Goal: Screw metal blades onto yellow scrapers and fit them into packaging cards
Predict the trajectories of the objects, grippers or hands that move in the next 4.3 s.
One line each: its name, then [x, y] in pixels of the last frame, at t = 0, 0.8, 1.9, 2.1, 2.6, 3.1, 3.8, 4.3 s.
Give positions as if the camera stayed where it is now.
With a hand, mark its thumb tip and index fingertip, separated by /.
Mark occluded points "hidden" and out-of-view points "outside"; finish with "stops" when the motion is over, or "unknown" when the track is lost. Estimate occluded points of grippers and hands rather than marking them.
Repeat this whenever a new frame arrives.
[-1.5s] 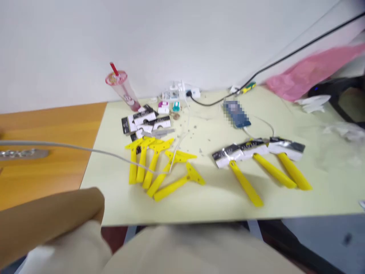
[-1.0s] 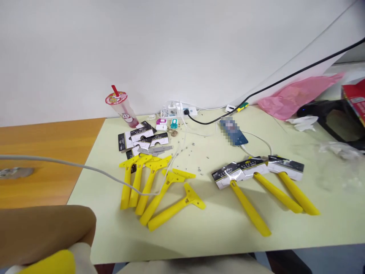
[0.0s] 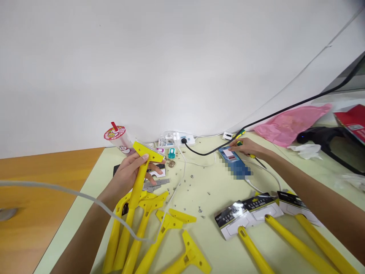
yellow scraper with metal blade: [141, 172] [149, 174] [164, 192] [173, 197] [182, 202] [175, 190] [151, 177] [153, 176]
green and yellow screwdriver: [249, 152] [250, 153] [318, 182] [290, 186] [227, 175] [254, 163] [200, 198] [198, 195]
left hand: [150, 154]/[156, 157] [159, 158]/[165, 160] [178, 177]/[183, 167] [189, 181]/[193, 171] [201, 192]/[198, 178] [185, 174]/[185, 163] [157, 162]/[158, 152] [160, 164]/[162, 152]
right hand: [228, 150]/[230, 148] [231, 151]/[231, 149] [252, 160]/[251, 153] [234, 170]/[231, 163] [197, 174]/[199, 172] [220, 148]/[223, 149] [207, 215]/[204, 208] [204, 211]/[200, 204]

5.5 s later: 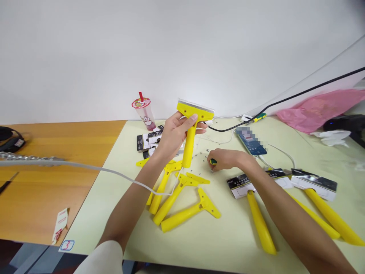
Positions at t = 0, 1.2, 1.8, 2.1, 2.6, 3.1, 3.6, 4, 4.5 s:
yellow scraper with metal blade: [192, 132] [192, 137] [200, 144] [202, 142] [195, 134] [194, 134] [192, 135] [202, 151] [204, 156]
green and yellow screwdriver: [213, 162] [228, 134] [234, 128] [244, 133] [217, 155] [210, 159] [214, 150] [228, 133] [227, 136]
left hand: [203, 114]/[199, 113] [203, 119]/[200, 120] [217, 125]/[211, 125] [213, 122]/[207, 121] [198, 113]/[192, 108] [199, 113]/[195, 109] [197, 115]/[193, 114] [218, 132]/[213, 132] [229, 141]/[217, 140]
right hand: [215, 170]/[212, 168] [215, 135]/[215, 138] [216, 128]/[218, 130] [221, 115]/[224, 118] [220, 164]/[215, 162] [212, 172]/[210, 169] [211, 155]/[210, 157] [218, 126]/[212, 128] [211, 134]/[209, 138]

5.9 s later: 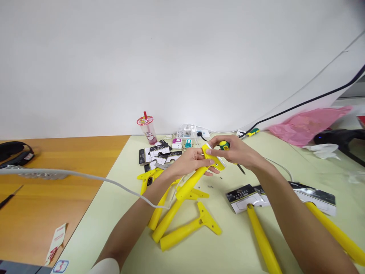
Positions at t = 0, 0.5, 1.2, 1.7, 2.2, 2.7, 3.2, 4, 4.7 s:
yellow scraper with metal blade: [201, 170] [203, 158] [208, 147] [172, 162] [173, 182] [175, 182] [175, 184] [177, 184] [182, 189]
green and yellow screwdriver: [227, 148] [233, 144] [242, 139] [222, 168] [211, 176] [209, 174] [208, 174] [215, 168] [200, 165]
left hand: [222, 162]/[216, 161] [216, 149]/[207, 143] [199, 155]/[224, 143] [174, 154]/[173, 135] [176, 177]/[173, 158] [177, 178]/[174, 160] [178, 178]/[176, 162] [180, 177]/[179, 164] [187, 183]/[188, 169]
right hand: [206, 150]/[211, 151] [210, 144]/[215, 151] [216, 135]/[221, 142] [218, 179]/[220, 175] [216, 190]/[213, 185] [210, 188]/[211, 181] [209, 184]/[208, 181] [204, 179]/[207, 177] [190, 168]/[190, 169]

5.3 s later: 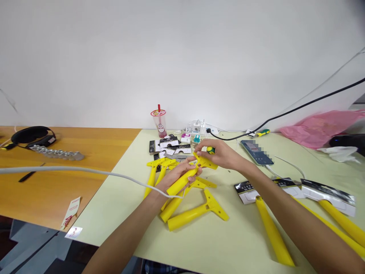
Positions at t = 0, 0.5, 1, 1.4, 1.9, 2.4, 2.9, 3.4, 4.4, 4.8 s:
yellow scraper with metal blade: [191, 174] [190, 173] [193, 175] [192, 177] [192, 178] [190, 174] [186, 166] [185, 167] [185, 167] [180, 163]
green and yellow screwdriver: [211, 151] [211, 151] [218, 151] [216, 151] [221, 155] [217, 152] [226, 149] [216, 148] [229, 137] [209, 172]
left hand: [196, 166]/[196, 159] [195, 164]/[197, 156] [200, 169]/[197, 160] [202, 170]/[198, 161] [202, 173]/[199, 162] [197, 167]/[195, 158] [188, 160]/[186, 152] [188, 160]/[186, 152] [188, 160]/[184, 153] [184, 158]/[180, 149]
right hand: [199, 152]/[195, 153] [197, 154]/[197, 156] [201, 159]/[205, 159] [198, 160]/[205, 160] [201, 165]/[210, 158] [194, 158]/[206, 155] [202, 141]/[203, 144] [199, 154]/[203, 155] [217, 134]/[217, 130] [208, 186]/[207, 182]

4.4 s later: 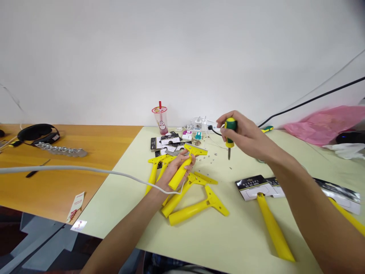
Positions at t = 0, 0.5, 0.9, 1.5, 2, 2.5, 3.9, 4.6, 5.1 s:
yellow scraper with metal blade: [186, 164] [181, 160] [182, 162] [186, 165] [188, 165] [187, 165] [192, 171] stops
green and yellow screwdriver: [230, 134] [210, 169] [207, 170] [214, 149] [218, 147] [225, 136] [215, 138] [208, 135] [209, 136]
left hand: [189, 157]/[185, 150] [185, 155]/[181, 146] [186, 155]/[181, 147] [192, 158]/[188, 150] [192, 160]/[191, 149] [189, 159]/[187, 152] [198, 164]/[198, 155] [195, 162]/[193, 154] [195, 162]/[195, 154]
right hand: [219, 130]/[218, 126] [209, 183]/[208, 179] [207, 184]/[206, 182] [202, 154]/[207, 154] [201, 158]/[212, 154] [211, 129]/[215, 128] [211, 139]/[214, 134] [208, 139]/[201, 121] [204, 140]/[200, 123]

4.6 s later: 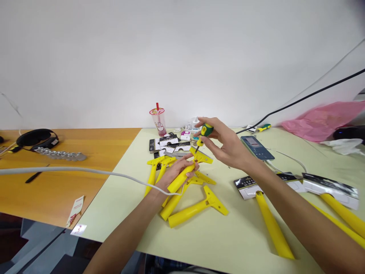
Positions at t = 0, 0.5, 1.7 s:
right hand: [204, 139]/[197, 122] [200, 140]/[196, 123] [202, 141]/[199, 132]

